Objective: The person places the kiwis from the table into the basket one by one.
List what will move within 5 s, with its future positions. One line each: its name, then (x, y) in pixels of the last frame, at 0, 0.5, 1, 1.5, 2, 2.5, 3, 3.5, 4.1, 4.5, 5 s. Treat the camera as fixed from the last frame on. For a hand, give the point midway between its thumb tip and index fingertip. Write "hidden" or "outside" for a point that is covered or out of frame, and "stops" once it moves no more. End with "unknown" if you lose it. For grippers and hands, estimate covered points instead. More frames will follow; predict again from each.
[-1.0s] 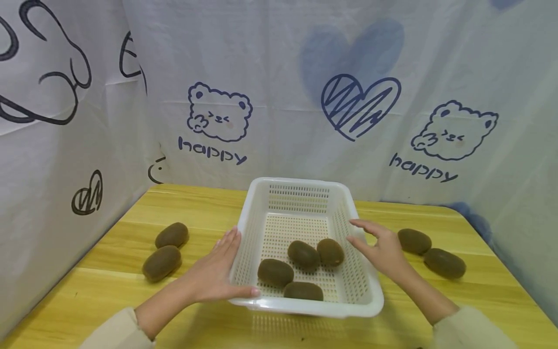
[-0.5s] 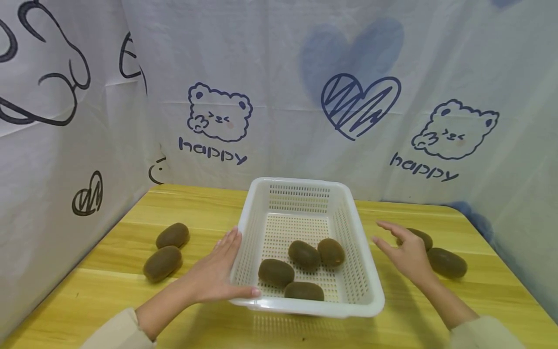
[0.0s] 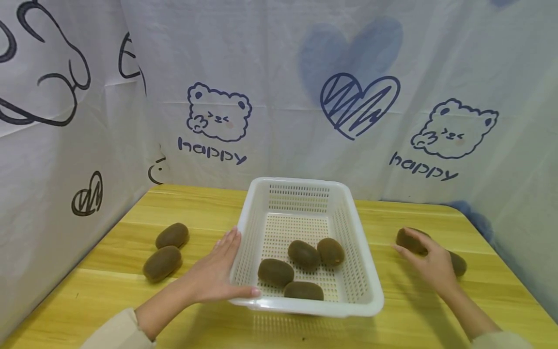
brown kiwi: (453, 263) (453, 263) (453, 263) (453, 263) (453, 263) (446, 263) (445, 262) (446, 263) (445, 244) (435, 237) (419, 231)
right hand: (392, 234) (409, 239) (425, 242) (436, 244) (447, 249) (442, 253) (441, 254) (442, 255) (441, 240) (432, 234) (417, 228)

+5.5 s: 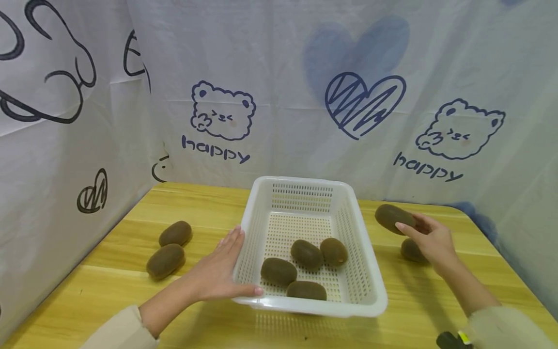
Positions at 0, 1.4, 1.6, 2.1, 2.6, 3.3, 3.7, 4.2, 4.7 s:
brown kiwi: (395, 219) (327, 255) (328, 262) (328, 270) stops
right hand: (395, 216) (326, 248) (324, 254) (327, 264) (328, 260) (356, 232) (380, 229) (393, 234) (408, 237)

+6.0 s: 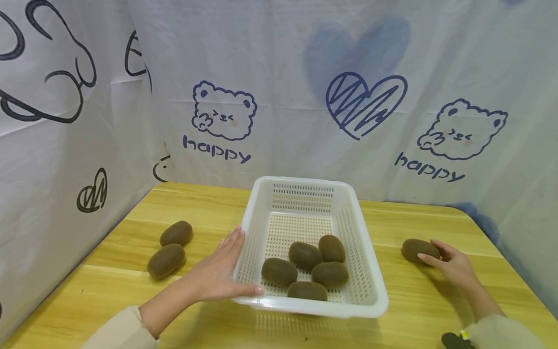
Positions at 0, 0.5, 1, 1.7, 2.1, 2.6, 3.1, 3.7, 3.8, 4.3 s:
brown kiwi: (421, 252) (419, 251) (417, 249) (417, 248) (418, 243) (412, 234) (400, 227) (379, 219) (374, 218) (345, 216)
right hand: (417, 243) (413, 245) (411, 246) (411, 245) (412, 240) (407, 232) (398, 224) (377, 217) (373, 216) (346, 214)

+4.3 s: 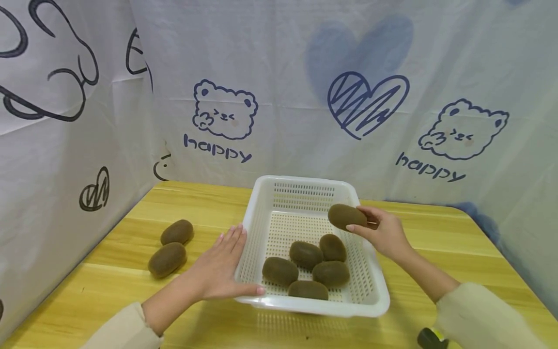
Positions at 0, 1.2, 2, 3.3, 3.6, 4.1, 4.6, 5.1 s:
brown kiwi: (347, 218) (309, 217) stops
right hand: (346, 215) (322, 227) (338, 242) (353, 268) (354, 268) unknown

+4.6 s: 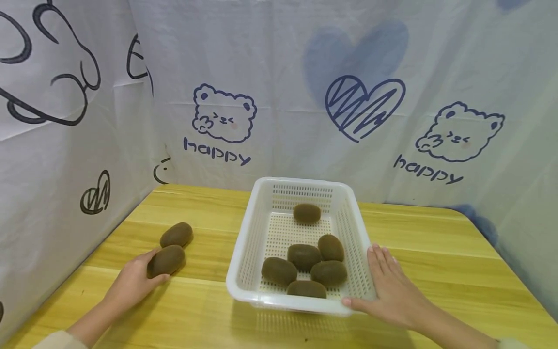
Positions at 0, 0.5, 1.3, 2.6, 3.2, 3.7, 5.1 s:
brown kiwi: (167, 262) (167, 261) (170, 262) (203, 233) (224, 226) (243, 221) (278, 233)
left hand: (169, 259) (166, 259) (170, 259) (201, 232) (220, 225) (240, 220) (274, 236)

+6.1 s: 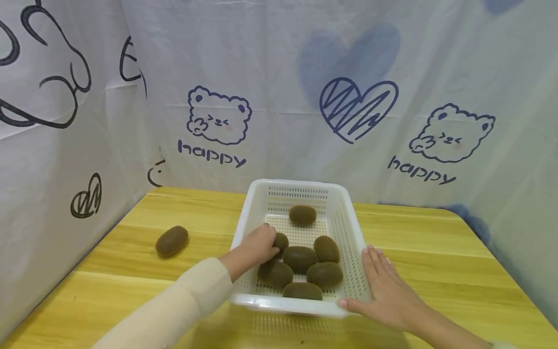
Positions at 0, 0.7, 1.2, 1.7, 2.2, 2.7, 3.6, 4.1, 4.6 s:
left hand: (273, 243) (269, 220) (245, 222) (217, 227) (192, 229) (179, 232) (174, 236) (173, 236) (179, 234)

